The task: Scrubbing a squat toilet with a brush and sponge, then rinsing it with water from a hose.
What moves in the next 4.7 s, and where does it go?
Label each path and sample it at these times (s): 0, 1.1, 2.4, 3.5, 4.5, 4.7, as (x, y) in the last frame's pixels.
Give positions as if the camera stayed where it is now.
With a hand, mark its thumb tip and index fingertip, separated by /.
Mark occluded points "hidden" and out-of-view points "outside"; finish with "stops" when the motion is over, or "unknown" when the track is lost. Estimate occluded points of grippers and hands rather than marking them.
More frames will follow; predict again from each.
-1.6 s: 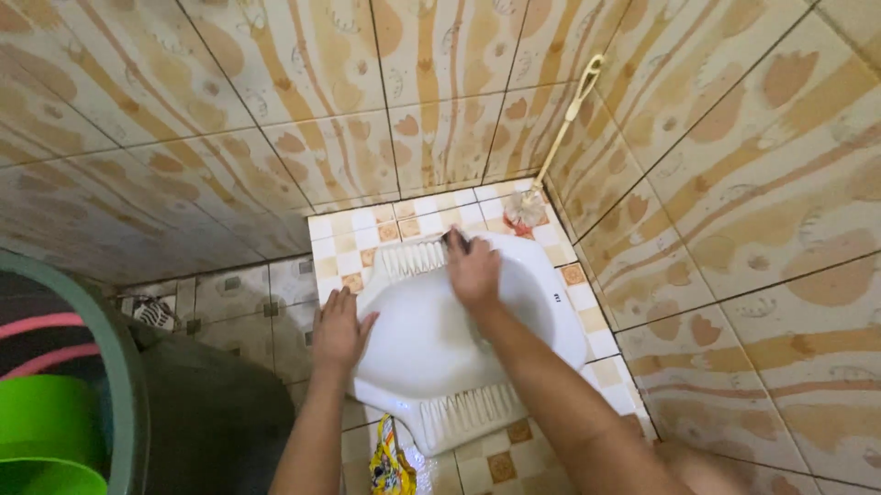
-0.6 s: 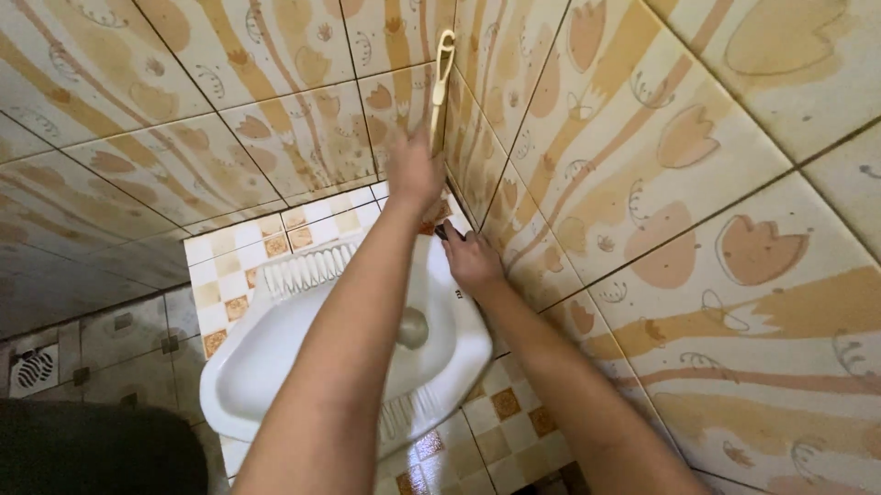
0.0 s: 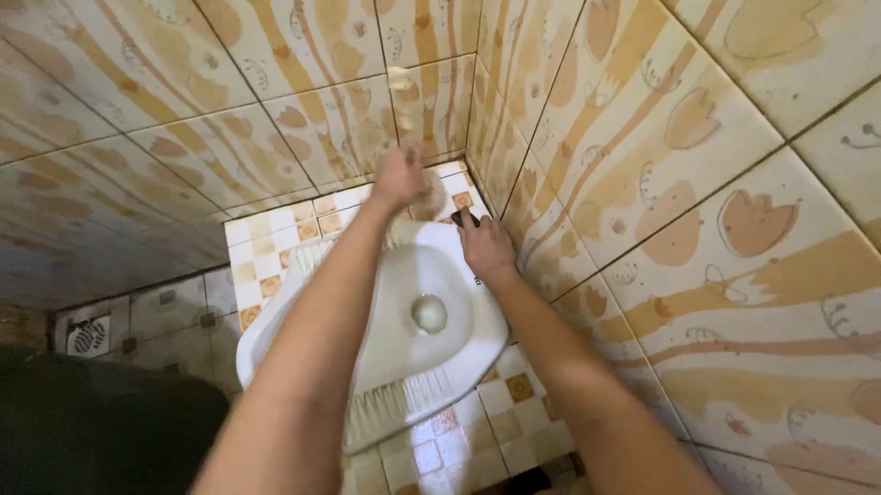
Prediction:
cream long-handled toilet brush: (410, 148) (253, 287) (259, 288) (294, 287) (351, 255) (351, 255)
small dark scrub brush: (465, 219) (371, 195) (512, 299) (488, 246) (505, 281) (483, 237)
left hand: (425, 154)/(420, 152) (254, 269)/(277, 288) (260, 269)/(279, 288) (307, 273)/(306, 273) (494, 330)/(476, 271) (501, 345)/(473, 279)
right hand: (459, 227)/(465, 209) (378, 206)/(373, 199) (511, 321)/(511, 303) (490, 265)/(487, 248) (506, 302)/(506, 284) (485, 253)/(483, 240)

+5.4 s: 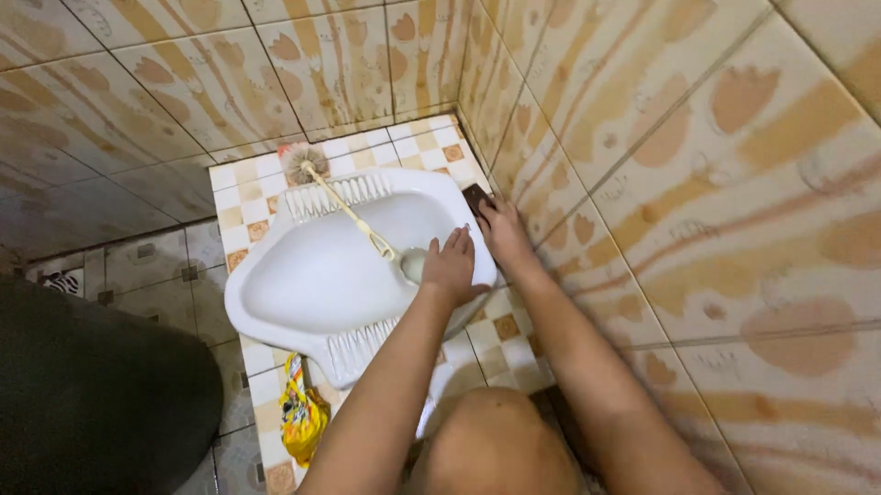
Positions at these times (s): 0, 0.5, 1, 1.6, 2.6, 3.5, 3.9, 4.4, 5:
small dark scrub brush: (478, 199) (505, 339) (463, 289) (461, 272) (306, 440) outside outside stops
yellow detergent packet: (301, 412) (301, 412) (301, 412) (301, 412) (260, 431) outside outside stops
left hand: (490, 288)/(472, 241) (445, 345)/(449, 321) (387, 417)/(380, 372) (370, 437)/(360, 387) (275, 449)/(254, 437) outside (173, 488)/(224, 457) outside outside
right hand: (478, 217)/(476, 201) (511, 362)/(508, 346) (473, 311)/(452, 290) (462, 271)/(458, 243) (301, 420)/(310, 424) outside/(287, 493) outside outside outside

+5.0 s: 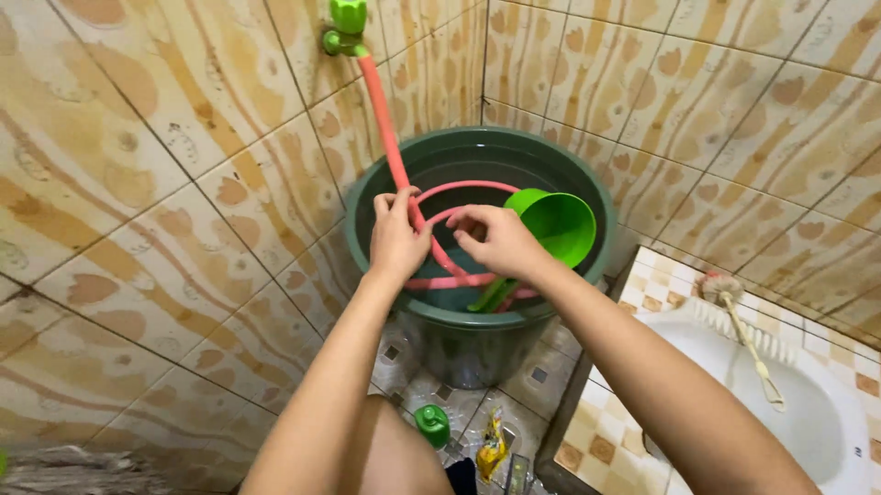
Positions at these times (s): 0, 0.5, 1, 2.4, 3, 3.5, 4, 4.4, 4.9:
pink water hose: (427, 241) (433, 247) (424, 243) (455, 276) (455, 254) (461, 152) (461, 166) (557, 213) (557, 274)
left hand: (430, 227)/(418, 195) (360, 91)/(340, 42) (356, 24)/(351, 33) (447, 261)/(417, 246) (433, 290)/(424, 259) (353, 194)/(336, 198) (434, 177)/(458, 167) (572, 159)/(589, 163) (705, 287)/(692, 293)
right hand: (458, 237)/(449, 229) (451, 287)/(441, 285) (423, 235)/(421, 225) (478, 277)/(483, 271) (476, 251)/(479, 249) (504, 165)/(515, 150) (479, 199)/(510, 199) (578, 231)/(568, 230) (765, 352)/(740, 339)

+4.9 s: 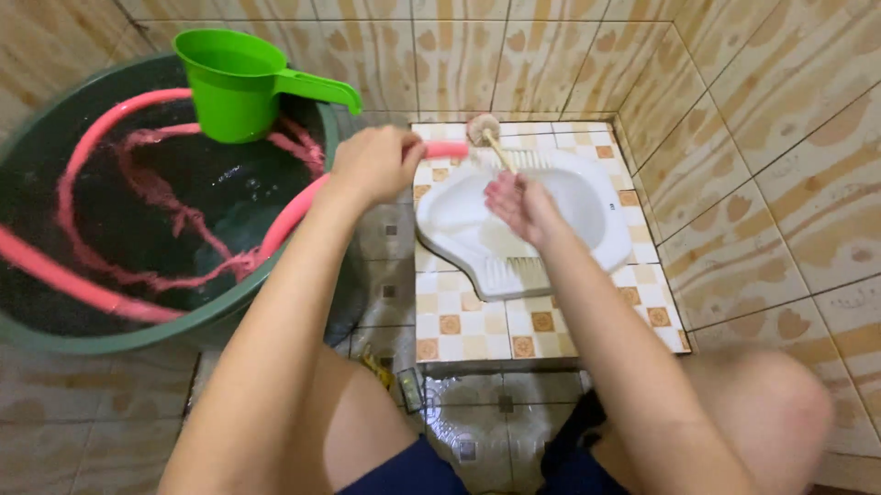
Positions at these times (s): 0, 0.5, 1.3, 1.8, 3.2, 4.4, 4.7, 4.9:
pink water hose: (300, 206) (310, 217) (305, 284) (314, 318) (387, 328) (344, 375) (333, 394) (328, 396)
left hand: (421, 147)/(420, 158) (434, 230)/(421, 232) (452, 307)/(456, 309) (427, 372)/(444, 361) (517, 301)/(524, 272) (483, 313)/(480, 260) (458, 310)/(461, 275) (459, 319)/(447, 273)
right hand: (517, 177)/(499, 176) (447, 247)/(442, 259) (455, 293)/(451, 299) (464, 317)/(467, 327) (557, 295)/(544, 299) (492, 302)/(486, 311) (464, 303)/(460, 316) (462, 310)/(456, 321)

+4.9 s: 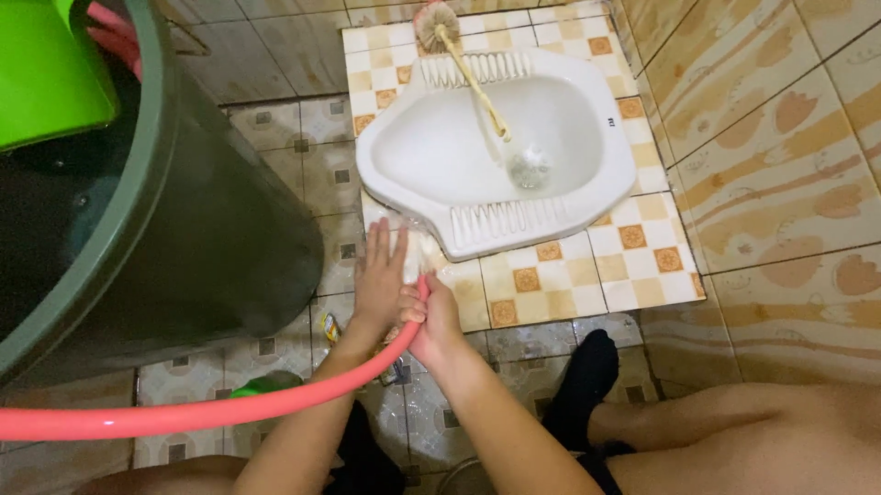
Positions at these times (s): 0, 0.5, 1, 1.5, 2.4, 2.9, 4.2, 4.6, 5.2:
pink water hose: (262, 406) (218, 314) (157, 249) (166, 226) (172, 238) (198, 207) (181, 233) (200, 229) (179, 193)
left hand: (426, 282)/(406, 227) (412, 332)/(386, 248) (353, 166)/(389, 186) (373, 157)/(408, 181) (376, 166)/(411, 194) (388, 144)/(415, 148) (446, 286)/(410, 249) (465, 275)/(433, 238) (448, 268)/(420, 227)
right hand: (427, 273)/(419, 290) (423, 250)/(403, 263) (456, 162)/(439, 178) (432, 193)/(433, 198) (444, 198)/(441, 175) (440, 197)/(449, 180) (394, 260)/(418, 255) (405, 223)/(412, 220) (388, 206)/(404, 203)

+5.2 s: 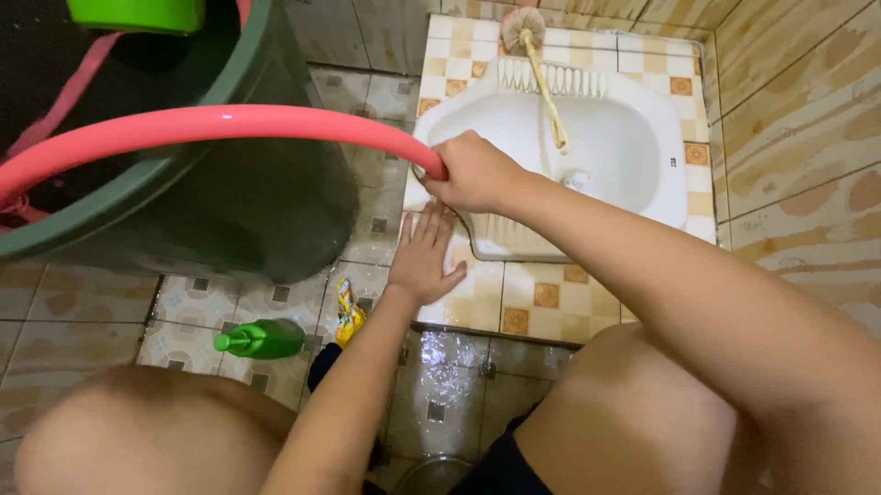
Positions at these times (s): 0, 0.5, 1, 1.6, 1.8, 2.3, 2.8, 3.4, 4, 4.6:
pink water hose: (241, 121) (341, 144) (379, 146) (484, 147) (496, 147) (453, 120) (421, 174) (421, 258) (452, 286) (448, 298)
left hand: (468, 263)/(452, 216) (484, 297)/(477, 249) (515, 302)/(479, 261) (601, 324)/(616, 288) (590, 319)/(619, 292) (547, 227)/(556, 210) (554, 181)/(538, 213) (595, 292)/(577, 309) (592, 303)/(580, 306) (584, 312)/(571, 315)
right hand: (428, 185)/(443, 186) (513, 239)/(534, 247) (536, 242)/(553, 247) (648, 264)/(655, 257) (666, 268)/(673, 260) (635, 231)/(636, 239) (615, 248)/(604, 228) (652, 278)/(648, 278) (692, 261)/(675, 262) (681, 254)/(673, 262)

